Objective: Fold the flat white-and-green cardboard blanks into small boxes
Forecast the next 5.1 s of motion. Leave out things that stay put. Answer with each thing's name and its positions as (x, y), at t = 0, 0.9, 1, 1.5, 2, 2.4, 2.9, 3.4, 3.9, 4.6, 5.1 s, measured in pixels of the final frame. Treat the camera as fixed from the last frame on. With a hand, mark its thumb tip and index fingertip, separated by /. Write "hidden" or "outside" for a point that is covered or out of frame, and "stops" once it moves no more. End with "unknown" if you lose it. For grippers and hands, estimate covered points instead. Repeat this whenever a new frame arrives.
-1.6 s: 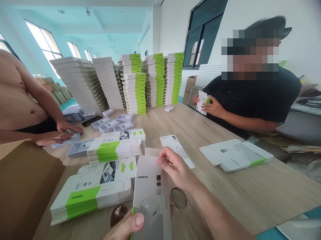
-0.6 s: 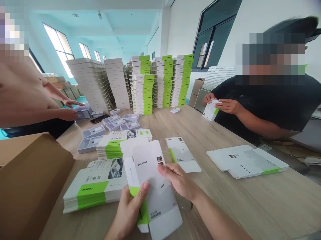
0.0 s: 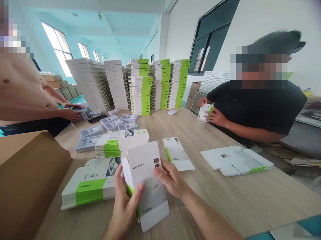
white-and-green cardboard box blank: (146, 185) (152, 233) (153, 232) outside outside outside outside (157, 238) (162, 233) (163, 224) (162, 228)
left hand: (139, 179)/(123, 162) outside/(121, 213) (140, 239)/(121, 210) outside/(145, 226) outside/(154, 239) outside outside (139, 236)/(139, 220) (145, 228)/(160, 206) (144, 223)/(164, 185) (145, 215)/(158, 197)
right hand: (154, 167)/(151, 172) outside/(179, 211) (178, 237)/(179, 209) (197, 163)/(157, 168) outside/(124, 227) outside/(127, 211) (148, 225)/(167, 234) (151, 208)/(171, 225) (169, 217)/(172, 194) (174, 203)/(172, 192) (167, 222)/(162, 197)

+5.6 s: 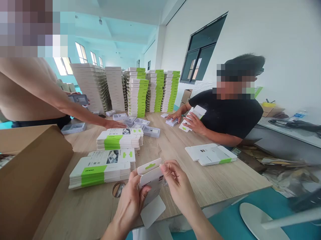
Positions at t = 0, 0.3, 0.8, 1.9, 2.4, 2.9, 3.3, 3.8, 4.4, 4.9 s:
white-and-green cardboard box blank: (151, 187) (150, 184) (149, 182) (149, 179) (151, 177) (150, 178) (152, 178) (153, 180) (153, 179) (151, 176)
left hand: (146, 183)/(147, 172) (136, 173)/(143, 166) (139, 167)/(142, 172) (142, 168)/(143, 165) (145, 162)/(145, 165) (145, 163)/(144, 168) (151, 167)/(149, 170) (157, 172)/(151, 173) (154, 170)/(150, 173) (143, 164)/(146, 171)
right hand: (162, 161)/(167, 177) (158, 159)/(165, 176) (157, 165)/(154, 174) (158, 164)/(164, 166) (160, 163)/(158, 161) (157, 166)/(154, 169) (161, 167)/(153, 170) (162, 173)/(153, 173) (161, 167)/(155, 160) (158, 166)/(157, 173)

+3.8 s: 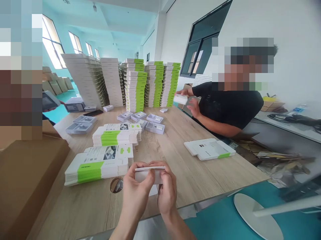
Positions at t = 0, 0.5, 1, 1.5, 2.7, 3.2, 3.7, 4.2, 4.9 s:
left hand: (154, 169)/(149, 170) (151, 167)/(148, 170) (139, 161)/(143, 168) (131, 159)/(142, 160) (131, 159)/(138, 155) unknown
right hand: (160, 170)/(150, 170) (158, 164)/(152, 157) (156, 162)/(155, 169) unknown

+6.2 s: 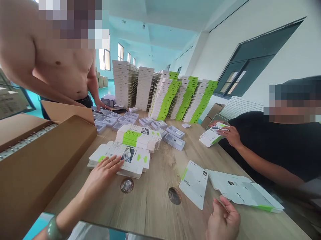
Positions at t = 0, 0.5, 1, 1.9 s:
white-and-green cardboard box blank: (119, 157) (163, 162) (159, 167) (167, 173)
left hand: (116, 167)/(124, 162) (155, 151)/(157, 158) (148, 162)/(161, 177) (156, 166)/(161, 170)
right hand: (213, 198)/(219, 200) (176, 149)/(174, 140) (157, 159)/(163, 148) (166, 157)/(168, 147)

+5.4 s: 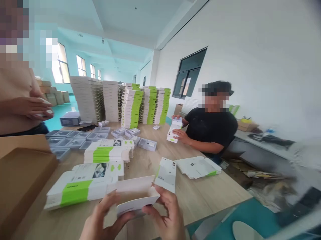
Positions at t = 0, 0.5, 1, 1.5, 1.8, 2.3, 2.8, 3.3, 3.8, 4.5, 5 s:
white-and-green cardboard box blank: (136, 205) (138, 202) (139, 199) (139, 202) (139, 200) (142, 202) (139, 199) (139, 202) (141, 200) (145, 199) (145, 193)

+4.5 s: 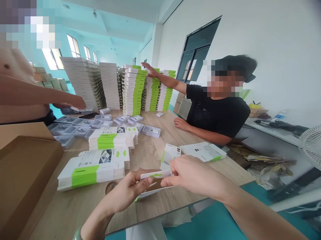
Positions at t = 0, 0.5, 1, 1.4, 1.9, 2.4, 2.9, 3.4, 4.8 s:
white-and-green cardboard box blank: (153, 185) (153, 179) (152, 181) (151, 179) (150, 179) (147, 170) (147, 169) (145, 165) (141, 161)
left hand: (153, 176)/(159, 178) (150, 165)/(146, 180) (152, 167)/(151, 177) (136, 177)/(138, 170) (149, 184)/(150, 173) (146, 177)/(148, 171) (144, 173)/(151, 163) (143, 169)/(147, 160) (133, 156)/(136, 158)
right hand: (164, 181)/(182, 179) (163, 169)/(170, 177) (161, 167)/(162, 181) (160, 160)/(161, 175) (153, 159)/(153, 175) (149, 158)/(149, 167) (153, 158)/(152, 163) (150, 156)/(153, 156) (146, 150)/(146, 154)

